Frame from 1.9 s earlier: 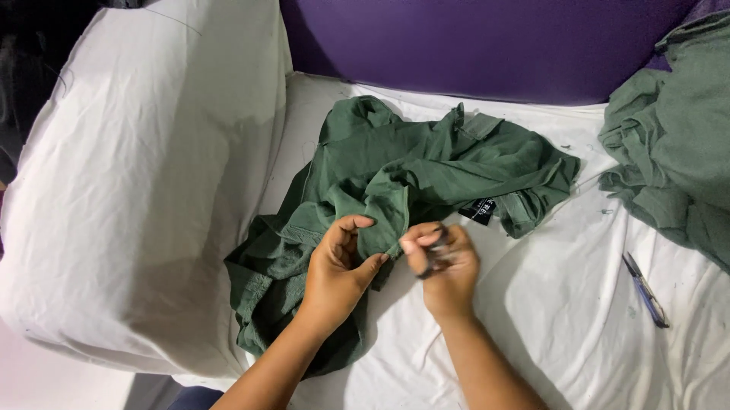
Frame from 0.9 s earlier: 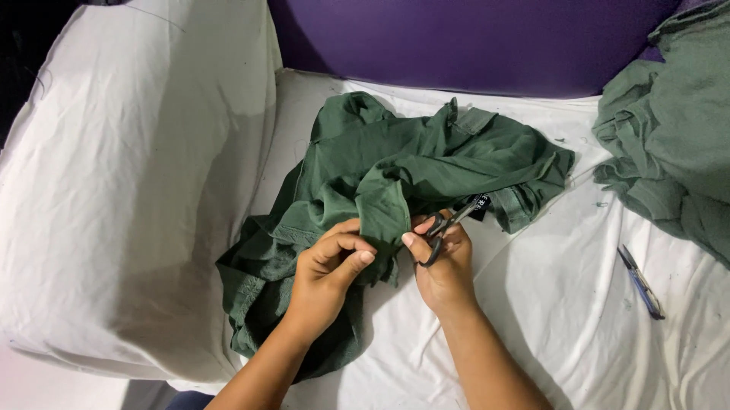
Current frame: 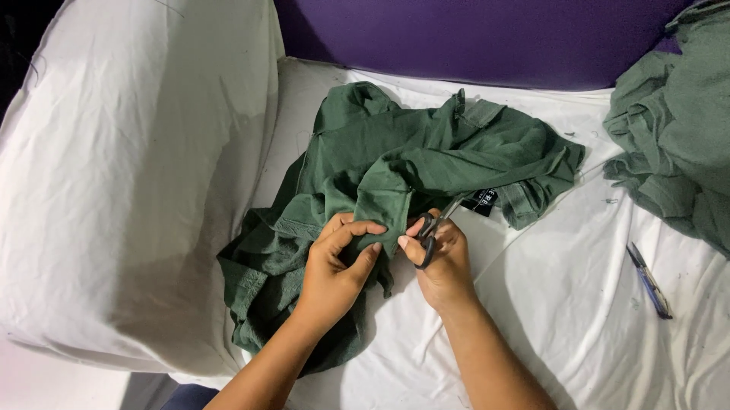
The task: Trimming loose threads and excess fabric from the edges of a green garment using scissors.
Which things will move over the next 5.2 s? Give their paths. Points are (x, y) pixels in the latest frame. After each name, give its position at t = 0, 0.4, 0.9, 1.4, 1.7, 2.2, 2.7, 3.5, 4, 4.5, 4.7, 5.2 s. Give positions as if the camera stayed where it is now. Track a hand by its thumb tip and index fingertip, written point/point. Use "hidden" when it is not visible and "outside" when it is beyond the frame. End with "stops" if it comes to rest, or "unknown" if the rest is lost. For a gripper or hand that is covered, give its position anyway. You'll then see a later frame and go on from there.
black-handled scissors: (435, 227) (430, 231) (432, 234) (428, 237) (418, 246) (410, 248) (417, 242) (418, 240) (436, 227) (401, 231) (392, 238) (393, 233)
left hand: (375, 244)/(380, 229) (382, 239)/(379, 220) (379, 236)/(381, 231) (377, 240)/(382, 234) (382, 242)/(382, 232) (381, 243)/(382, 241) (380, 246)/(380, 245) (379, 247)/(383, 244) (390, 250)/(376, 220) (366, 231)/(365, 220) (359, 229)/(358, 219) (353, 228)/(352, 217)

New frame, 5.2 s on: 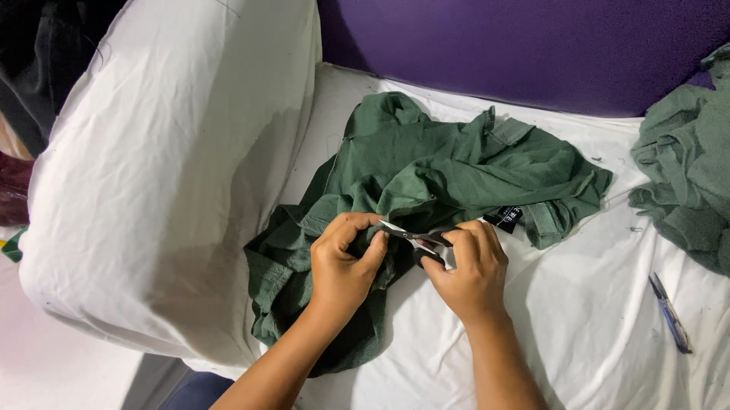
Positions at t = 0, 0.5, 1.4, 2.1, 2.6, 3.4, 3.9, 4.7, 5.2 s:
black-handled scissors: (419, 239) (420, 238) (457, 240) (502, 223) (502, 224) (471, 256) (460, 263) (545, 251) (549, 241)
left hand: (381, 231)/(381, 220) (383, 231)/(382, 219) (408, 246)/(393, 213) (395, 276)/(418, 227) (387, 249)/(402, 230) (400, 249)/(397, 222) (407, 282)/(428, 228) (365, 229)/(332, 195) (359, 219)/(348, 243)
right hand: (433, 236)/(446, 242) (433, 234)/(446, 243) (423, 248)/(448, 234) (460, 223)/(476, 221) (466, 225)/(482, 226) (431, 245)/(463, 247) (423, 262)/(454, 244) (493, 239)/(531, 229) (502, 237)/(544, 228)

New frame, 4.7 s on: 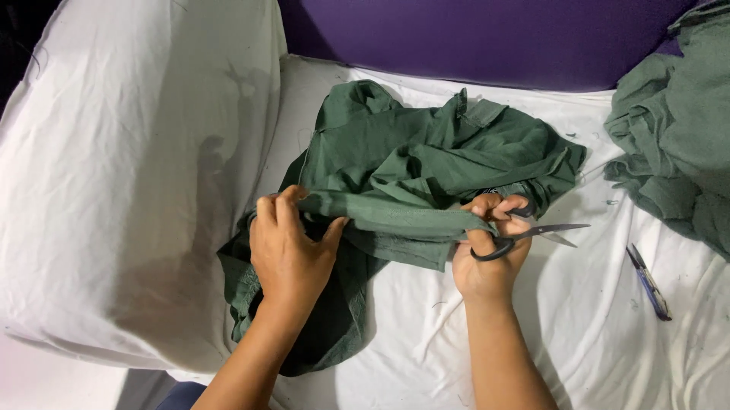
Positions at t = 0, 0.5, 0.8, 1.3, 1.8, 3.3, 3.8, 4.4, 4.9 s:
black-handled scissors: (519, 232) (523, 223) (500, 241) (481, 242) (465, 239) (496, 208) (460, 240) (462, 260) (410, 262)
left hand: (338, 224)/(300, 192) (331, 214)/(323, 239) (388, 240)/(419, 255) (352, 235)/(356, 236) (345, 234)/(356, 227) (316, 220)/(303, 219) (335, 231)/(333, 230) (355, 238)/(338, 255) (372, 247)/(342, 261)
right hand: (467, 224)/(504, 212) (477, 222)/(517, 209) (448, 230)/(483, 221) (432, 243)/(454, 226) (418, 238)/(452, 224) (468, 222)/(500, 203) (424, 217)/(461, 228) (414, 269)/(440, 251) (391, 238)/(417, 245)

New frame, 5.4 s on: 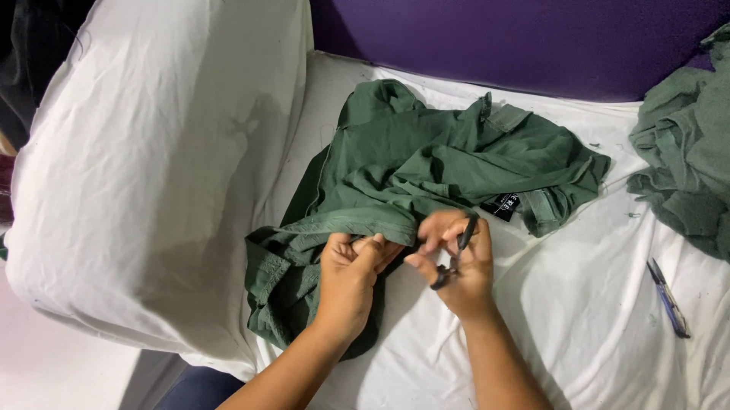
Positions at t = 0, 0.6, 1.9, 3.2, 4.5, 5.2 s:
green shirt with black tag: (406, 187) (405, 188) (391, 193) (416, 182) stops
black-handled scissors: (455, 255) (495, 231) (444, 241) (491, 223) (482, 209) (429, 284)
left hand: (379, 242)/(366, 239) (347, 218)/(358, 215) (372, 246)/(392, 249) (331, 216)/(352, 230) (331, 210)/(338, 208) (366, 213)/(359, 224)
right hand: (409, 253)/(446, 238) (468, 220)/(499, 220) (402, 244)/(429, 228) (463, 205)/(493, 208) (456, 200)/(489, 197) (409, 247)/(437, 259)

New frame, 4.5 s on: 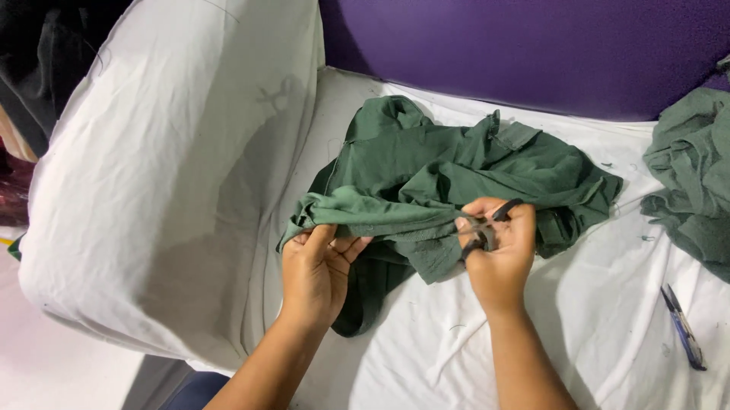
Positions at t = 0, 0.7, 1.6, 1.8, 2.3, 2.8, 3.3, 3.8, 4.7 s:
black-handled scissors: (485, 229) (426, 305) (475, 259) (467, 297) (448, 264) (439, 282) (436, 278) (448, 247) (489, 239)
left hand: (333, 225)/(340, 223) (367, 229)/(359, 240) (382, 251)/(382, 228) (377, 249)/(377, 216) (399, 262)/(401, 224) (406, 266)/(410, 228) (405, 272)/(415, 228) (374, 245)/(396, 221) (354, 224)/(346, 209)
right hand: (459, 219)/(492, 217) (408, 266)/(435, 280) (420, 266)/(455, 243) (425, 336)/(430, 296) (402, 253)/(441, 255) (395, 264)/(427, 266) (397, 260)/(426, 269) (419, 237)/(441, 239) (445, 237)/(476, 226)

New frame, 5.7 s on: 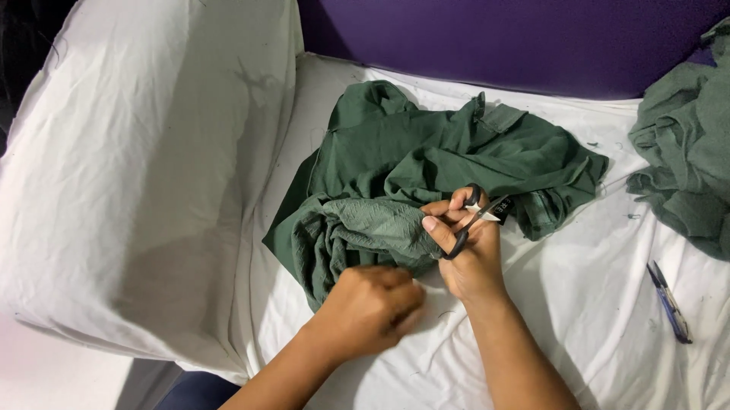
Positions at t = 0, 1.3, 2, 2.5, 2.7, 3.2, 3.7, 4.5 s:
black-handled scissors: (471, 220) (471, 223) (478, 220) (477, 226) (478, 224) (468, 220) (458, 233) (422, 240)
left hand: (421, 303)/(409, 304) (394, 253)/(397, 247) (392, 279)/(392, 273) (359, 234)/(353, 226) (334, 212)/(343, 215) (320, 210)/(332, 193) (268, 191)/(274, 172) (312, 205)/(318, 218)
right hand: (429, 223)/(454, 208) (424, 225)/(450, 213) (431, 227)/(455, 211) (429, 235)/(455, 216) (433, 232)/(460, 213) (431, 226)/(459, 208) (422, 240)/(448, 221) (406, 250)/(423, 233)

